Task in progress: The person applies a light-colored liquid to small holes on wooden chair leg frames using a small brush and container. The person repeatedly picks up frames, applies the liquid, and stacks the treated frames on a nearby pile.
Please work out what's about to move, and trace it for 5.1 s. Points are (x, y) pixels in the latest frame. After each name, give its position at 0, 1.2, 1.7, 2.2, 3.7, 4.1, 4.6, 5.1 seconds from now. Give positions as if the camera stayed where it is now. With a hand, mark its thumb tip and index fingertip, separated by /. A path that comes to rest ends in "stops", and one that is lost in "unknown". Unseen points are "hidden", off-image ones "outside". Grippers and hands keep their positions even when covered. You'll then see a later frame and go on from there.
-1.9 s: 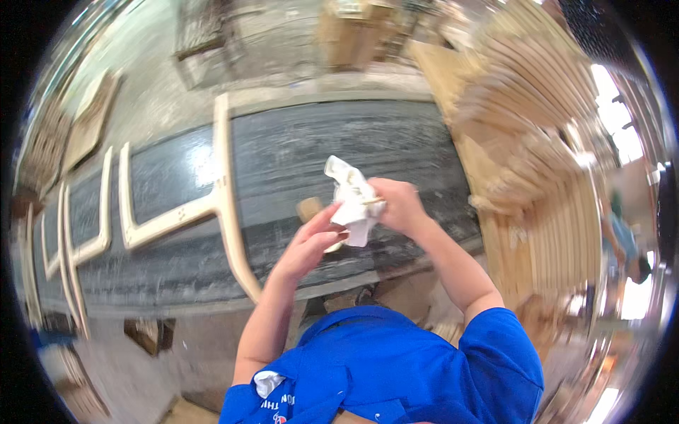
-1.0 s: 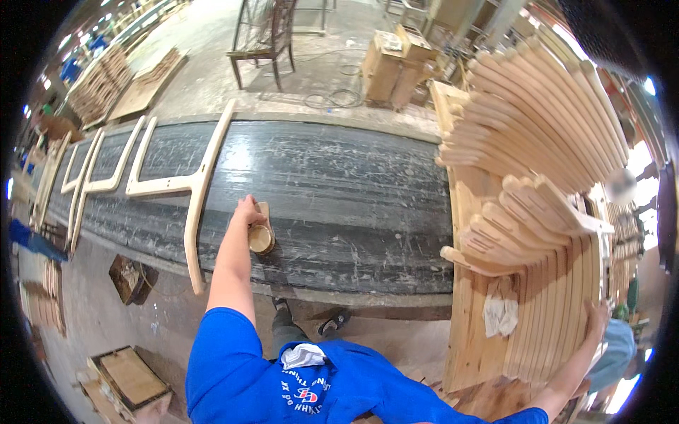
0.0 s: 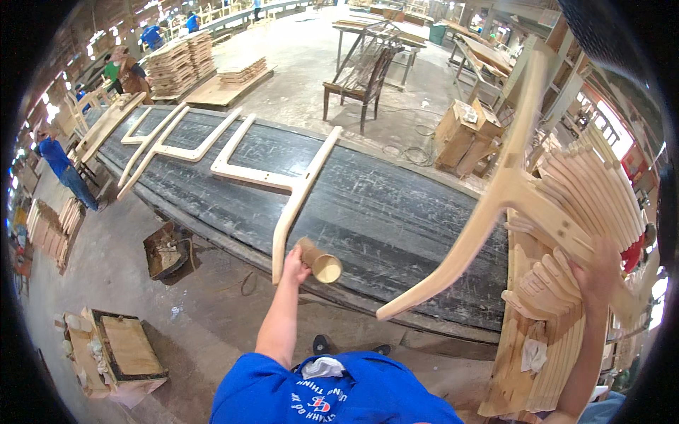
glue cup with wooden base: (321, 264) (368, 259) (380, 248) (364, 232) (327, 256) (352, 241) (385, 245) (383, 245)
thin wooden brush stick: hidden (479, 233) (418, 225) (403, 228) (377, 207) (399, 209) (431, 238) (439, 233)
wooden chair leg frame: (562, 228) (417, 254) stops
left hand: (300, 242)/(305, 241) (350, 250)/(371, 246) (360, 237)/(374, 240) (345, 227)/(360, 225) (312, 256)/(325, 249) (335, 239)/(347, 235) (369, 242)/(378, 237) (368, 242)/(377, 238)
right hand: (578, 265)/(597, 241) (480, 228)/(475, 234) (413, 222)/(412, 228) (408, 224)/(407, 227) (373, 207)/(377, 206) (395, 211)/(397, 211) (434, 236)/(433, 236) (440, 228)/(440, 232)

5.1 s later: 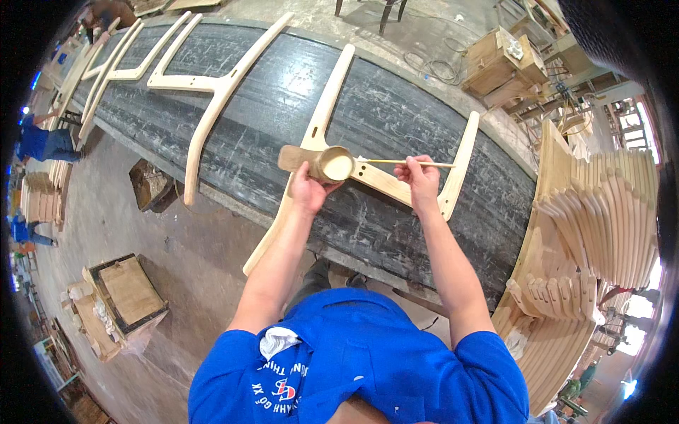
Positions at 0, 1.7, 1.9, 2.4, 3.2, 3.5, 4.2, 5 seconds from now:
glue cup with wooden base: (330, 164) (376, 186) (412, 196) (439, 207) (376, 214) (374, 214) (366, 213) (421, 233)
thin wooden brush stick: (407, 162) (433, 187) (465, 206) (479, 224) (461, 208) (472, 200) (469, 207) hidden
left hand: (307, 160)/(324, 154) (351, 181)/(365, 174) (393, 188)/(406, 183) (425, 200)/(434, 196) (360, 213)/(372, 204) (357, 214)/(370, 204) (350, 212)/(364, 202) (406, 235)/(421, 221)
right hand: (410, 156)/(410, 161) (428, 184)/(427, 186) (470, 200)/(465, 203) (486, 219)/(481, 225) (457, 209)/(460, 210) (467, 200)/(470, 201) (468, 208)/(465, 209) (648, 262)/(647, 256)

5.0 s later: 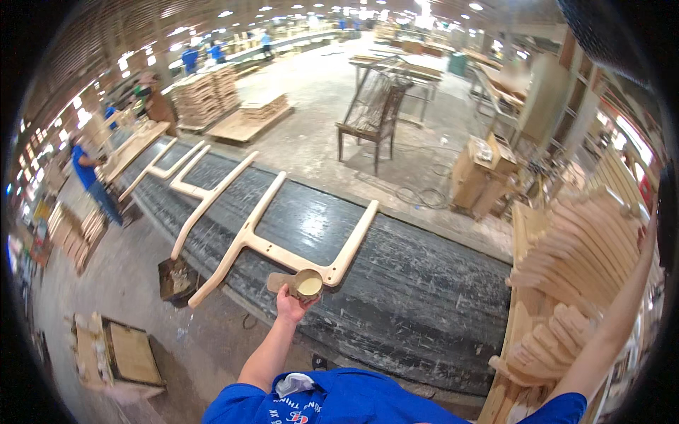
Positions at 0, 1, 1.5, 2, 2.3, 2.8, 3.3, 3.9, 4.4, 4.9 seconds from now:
glue cup with wooden base: (304, 284) (305, 300) (303, 318) (330, 315) (338, 303) (311, 332) (320, 344) (396, 332) (396, 331) (398, 316)
thin wooden brush stick: hidden (624, 260) (635, 262) (644, 265) (628, 317) (559, 421) (536, 387) (502, 343) (439, 320) (440, 320)
wooden chair leg frame: hidden (656, 227) (654, 224) (647, 233) (651, 214) (535, 225) (460, 314) (449, 330) stops
left hand: (287, 281)/(305, 275) (291, 295)/(306, 284) (290, 317)/(302, 306) (317, 313)/(332, 303) (322, 302)/(340, 290) (292, 331)/(312, 323) (304, 343)/(321, 335) (378, 326)/(392, 322) (376, 321)/(388, 319) (377, 309)/(390, 306)
right hand: (631, 207)/(627, 206) (645, 207)/(642, 216) (654, 198)/(648, 208) unknown

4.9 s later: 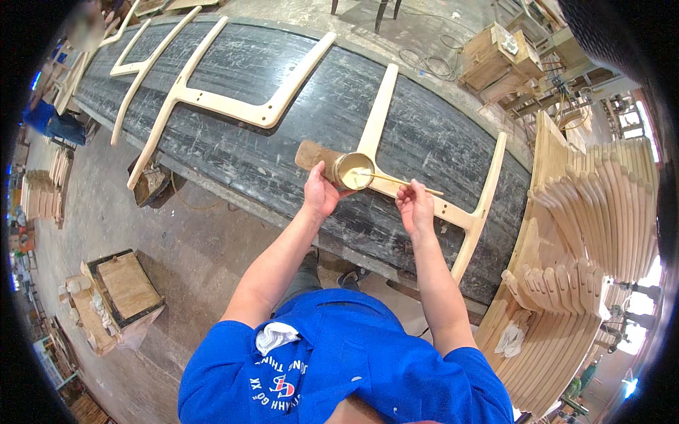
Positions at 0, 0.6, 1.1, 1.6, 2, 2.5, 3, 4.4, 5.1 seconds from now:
glue cup with wooden base: (349, 171) (308, 181) (287, 196) (295, 198) (319, 189) (407, 193) (440, 200) (377, 206) (456, 216)
thin wooden brush stick: (402, 182) (395, 164) (384, 159) (381, 152) (407, 156) (459, 203) (479, 218) (462, 210) (499, 227)
left hand: (322, 161)/(340, 157) (286, 181)/(302, 171) (266, 199)/(282, 186) (274, 201)/(292, 189) (297, 188)/(313, 178) (387, 184)/(399, 179) (424, 193)/(434, 189) (362, 206)/(373, 196) (445, 209)/(453, 203)
right hand: (414, 180)/(411, 184) (395, 161)/(398, 164) (381, 158)/(387, 159) (377, 155)/(381, 154) (408, 159)/(407, 158) (468, 199)/(465, 202) (489, 218)/(484, 221) (460, 211)/(459, 210) (503, 222)/(500, 226)

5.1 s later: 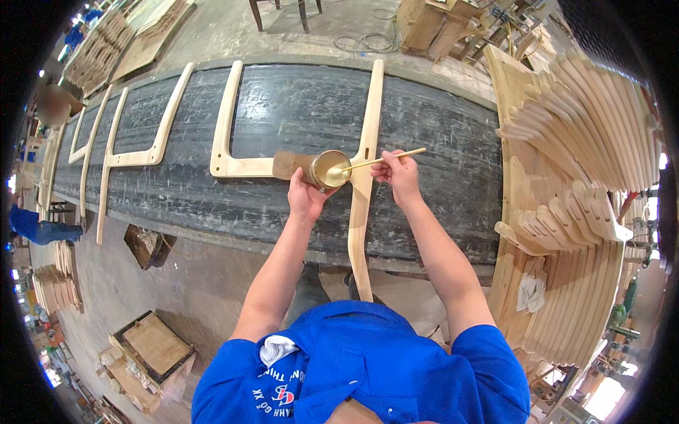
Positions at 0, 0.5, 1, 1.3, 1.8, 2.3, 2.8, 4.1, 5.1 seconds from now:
glue cup with wooden base: (326, 170) (354, 156) (317, 164) (291, 189) (281, 195) (271, 198) (357, 224) (283, 250) (305, 264)
thin wooden brush stick: (382, 159) (405, 162) (397, 140) (383, 144) (374, 142) (376, 151) hidden hidden (464, 156)
wooden chair leg frame: hidden hidden hidden hidden hidden hidden hidden (585, 263) (456, 194)
left hand: (301, 167)/(318, 157) (330, 155)/(346, 147) (294, 167)/(310, 157) (268, 193)/(283, 180) (259, 200)/(273, 185) (249, 203)/(264, 187) (339, 218)/(357, 208) (262, 251)/(278, 237) (285, 268)/(298, 249)
right hand: (385, 151)/(384, 157) (413, 156)/(411, 163) (395, 136)/(398, 140) (378, 144)/(383, 145) (371, 141)/(377, 143) (377, 153)/(375, 152) (603, 188)/(605, 180) (591, 287)/(610, 284) (475, 146)/(469, 152)

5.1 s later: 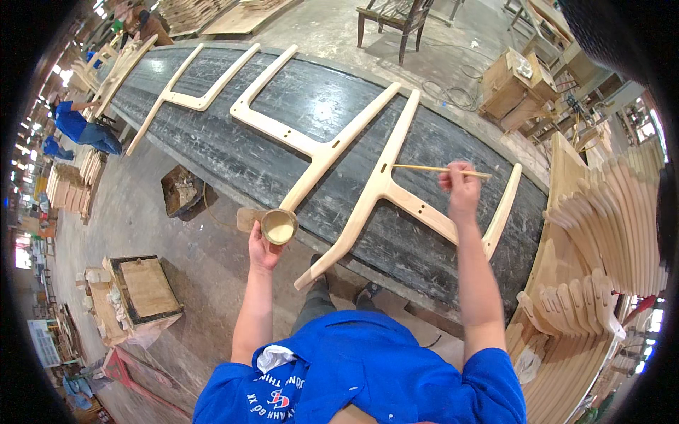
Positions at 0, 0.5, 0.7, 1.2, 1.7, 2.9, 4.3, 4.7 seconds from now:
glue cup with wooden base: (275, 226) (262, 211) (263, 211) (259, 213) (273, 201) (369, 166) (330, 206) (366, 198)
thin wooden brush stick: (441, 170) (372, 163) (369, 162) (368, 164) (374, 151) (413, 172) (394, 153) (421, 182)
left hand: (256, 220)/(274, 211) (246, 204)/(265, 198) (246, 203)/(264, 197) (244, 205)/(262, 200) (257, 194)/(275, 188) (346, 159)/(364, 157) (311, 203)/(326, 196) (344, 191)/(359, 188)
right hand: (454, 163)/(448, 168) (385, 162)/(380, 165) (381, 160)/(377, 163) (379, 162)/(373, 165) (383, 149)/(379, 153) (425, 169)/(423, 174) (394, 150)/(399, 151) (422, 179)/(423, 183)

